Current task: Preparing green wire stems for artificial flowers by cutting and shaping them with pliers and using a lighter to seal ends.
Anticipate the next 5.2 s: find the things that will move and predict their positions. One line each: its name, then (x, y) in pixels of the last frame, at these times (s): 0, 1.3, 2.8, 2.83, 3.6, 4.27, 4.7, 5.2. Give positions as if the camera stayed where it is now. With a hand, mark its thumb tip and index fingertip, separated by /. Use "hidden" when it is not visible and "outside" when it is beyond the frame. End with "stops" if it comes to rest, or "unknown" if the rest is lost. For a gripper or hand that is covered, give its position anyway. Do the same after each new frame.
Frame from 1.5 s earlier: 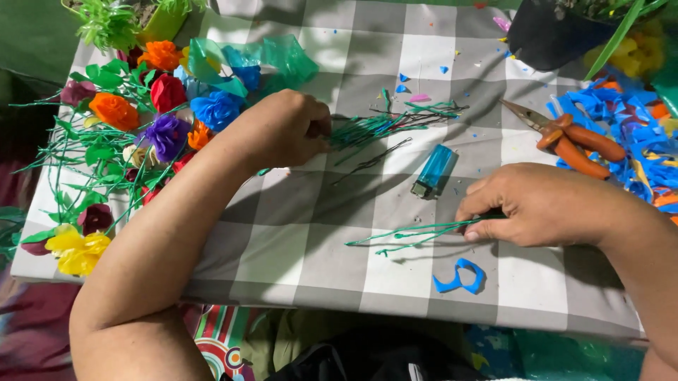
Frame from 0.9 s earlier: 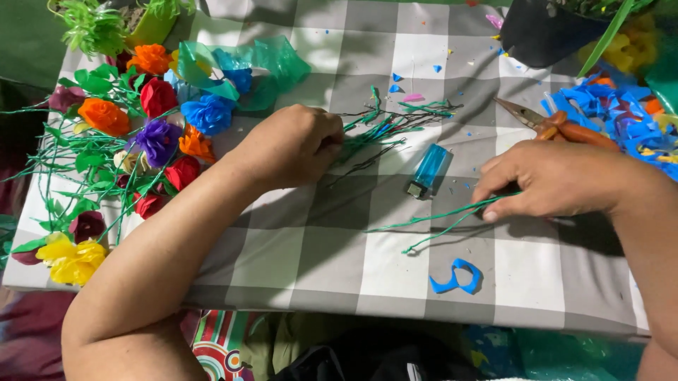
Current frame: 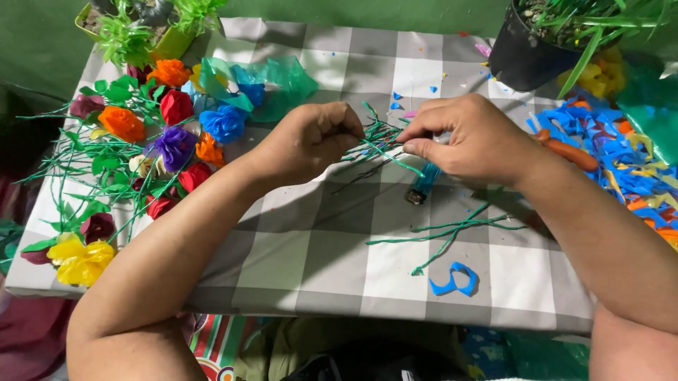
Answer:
bunch of long green wire stems: (450, 230) (450, 230) (434, 229) (434, 228) (457, 219) (455, 224) (456, 222) (454, 229)
short green wire stem: (392, 158) (412, 209) (386, 238) stops
left hand: (353, 141)/(357, 141) (397, 203)/(404, 196) (358, 347)/(374, 339) (360, 346)/(373, 339) (368, 355)/(373, 341) (370, 348)/(373, 337) (375, 351)/(375, 338) (382, 351)/(375, 340)
right hand: (407, 145)/(398, 142) (429, 194)/(435, 197) (466, 217)/(459, 212) (466, 215)/(458, 211) (527, 200)/(520, 201) (508, 225)/(526, 219) (511, 224)/(531, 225) (552, 208)/(567, 216)

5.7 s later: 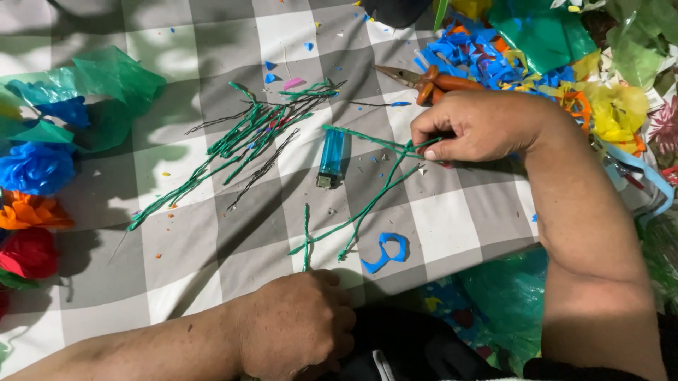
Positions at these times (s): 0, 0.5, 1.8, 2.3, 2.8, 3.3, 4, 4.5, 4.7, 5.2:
blue lighter: (332, 157) (332, 157) (332, 157) (332, 157) (332, 157) (332, 157) (332, 157) (332, 157) (332, 157) (315, 188)
bunch of long green wire stems: (374, 198) (374, 198) (384, 187) (382, 189) (387, 185) (387, 188) (365, 210) stops
left hand: (336, 366)/(329, 348) (333, 361)/(326, 347) (320, 363)/(325, 347) (332, 361)/(325, 347) (345, 353)/(326, 347) (328, 363)/(325, 348) (326, 363)/(326, 348) (315, 367)/(329, 347) (307, 365)/(328, 349) (308, 366)/(326, 349)
right hand: (426, 157)/(430, 162) (442, 146)/(443, 156) (441, 140)/(422, 136) (425, 156)/(424, 159) (438, 142)/(422, 143) (438, 142)/(430, 142) (430, 124)/(406, 119) (388, 163)/(390, 164) (392, 146)/(387, 148) (347, 196)/(336, 171)

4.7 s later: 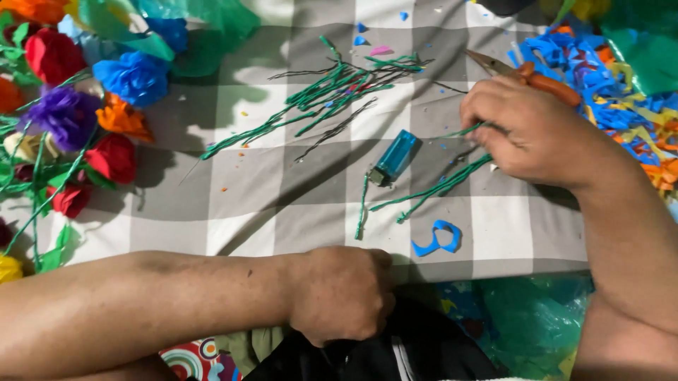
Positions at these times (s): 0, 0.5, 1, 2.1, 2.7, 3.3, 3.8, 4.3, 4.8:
blue lighter: (393, 157) (423, 150) (421, 144) stops
bunch of green wire stems: (242, 138) (242, 138) (242, 138) (244, 137) (271, 178) (306, 201) stops
right hand: (473, 136)/(467, 136) (412, 176)/(407, 149) (381, 184)/(380, 185) (267, 129)/(270, 121) (299, 165)/(278, 161) (357, 89)/(351, 82) (360, 85)/(364, 88) (354, 90)/(354, 87) (347, 92)/(352, 91)

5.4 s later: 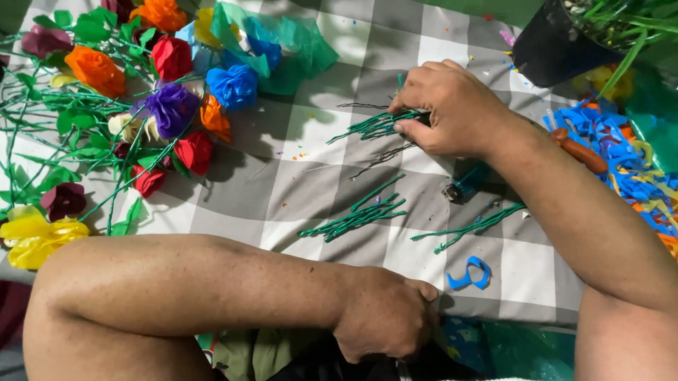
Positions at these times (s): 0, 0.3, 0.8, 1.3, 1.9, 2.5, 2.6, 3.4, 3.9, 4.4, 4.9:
left hand: (363, 350)/(382, 346) (365, 349)/(384, 345) (364, 349)/(382, 347) (366, 349)/(382, 345) (366, 349)/(382, 345) (359, 352)/(380, 348) (361, 350)/(380, 347) (371, 353)/(384, 353) (378, 353)/(384, 356) stops
right hand: (400, 126)/(392, 113) (385, 125)/(372, 116) (393, 114)/(395, 112) (393, 109)/(382, 104) (394, 130)/(392, 127) (389, 149)/(371, 146) (416, 111)/(402, 101) (443, 73)/(438, 70) (472, 100)/(466, 91) (475, 98)/(479, 98) (465, 99)/(461, 96)

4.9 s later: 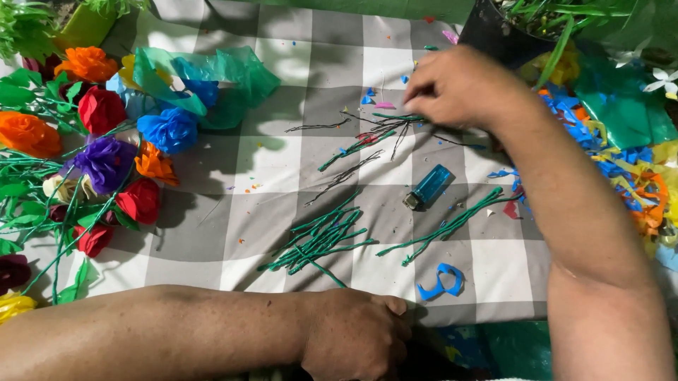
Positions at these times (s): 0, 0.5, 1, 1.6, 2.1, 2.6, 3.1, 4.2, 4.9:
dark wire with blue tip: (459, 143) (459, 143) (459, 143) (459, 143) (459, 143) hidden hidden (462, 142) (423, 125)
twisted dark wire: (344, 176) (344, 176) (344, 176) (344, 176) (344, 176) (344, 176) (333, 179) (367, 154) (367, 154)
left hand: (358, 371)/(367, 373) (360, 374)/(366, 376) (353, 374)/(366, 375) (350, 378)/(365, 375) (346, 380)/(373, 380) (346, 380)/(370, 380) (346, 380)/(369, 377) (368, 372)/(370, 373) (373, 369)/(371, 368)
right hand: (414, 103)/(411, 99) (412, 94)/(412, 95) (387, 143)/(382, 142) (373, 208)/(363, 204) (341, 155)/(339, 155) (358, 177)/(351, 178) (344, 162)/(351, 165) (448, 134)/(452, 126) (437, 116)/(437, 120)

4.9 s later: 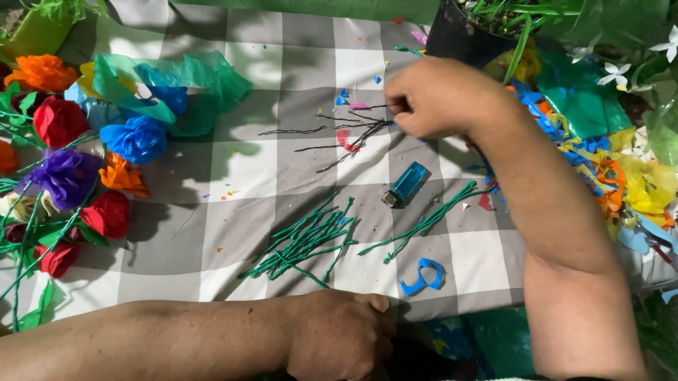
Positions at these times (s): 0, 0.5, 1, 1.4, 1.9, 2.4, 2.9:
dark wire with blue tip: (397, 125) (392, 136) (388, 123) (387, 122) (339, 144) (286, 169) hidden
left hand: (363, 369)/(361, 369) (360, 376)/(357, 377) (353, 374)/(361, 377) (351, 375)/(355, 376) (339, 380)/(355, 377) outside/(358, 376) outside/(359, 374)
right hand: (410, 116)/(410, 120) (413, 129)/(421, 128) (405, 122)/(403, 116) (395, 124)/(397, 121) (331, 150)/(327, 148) (323, 131)/(316, 129) (256, 189)/(246, 177)

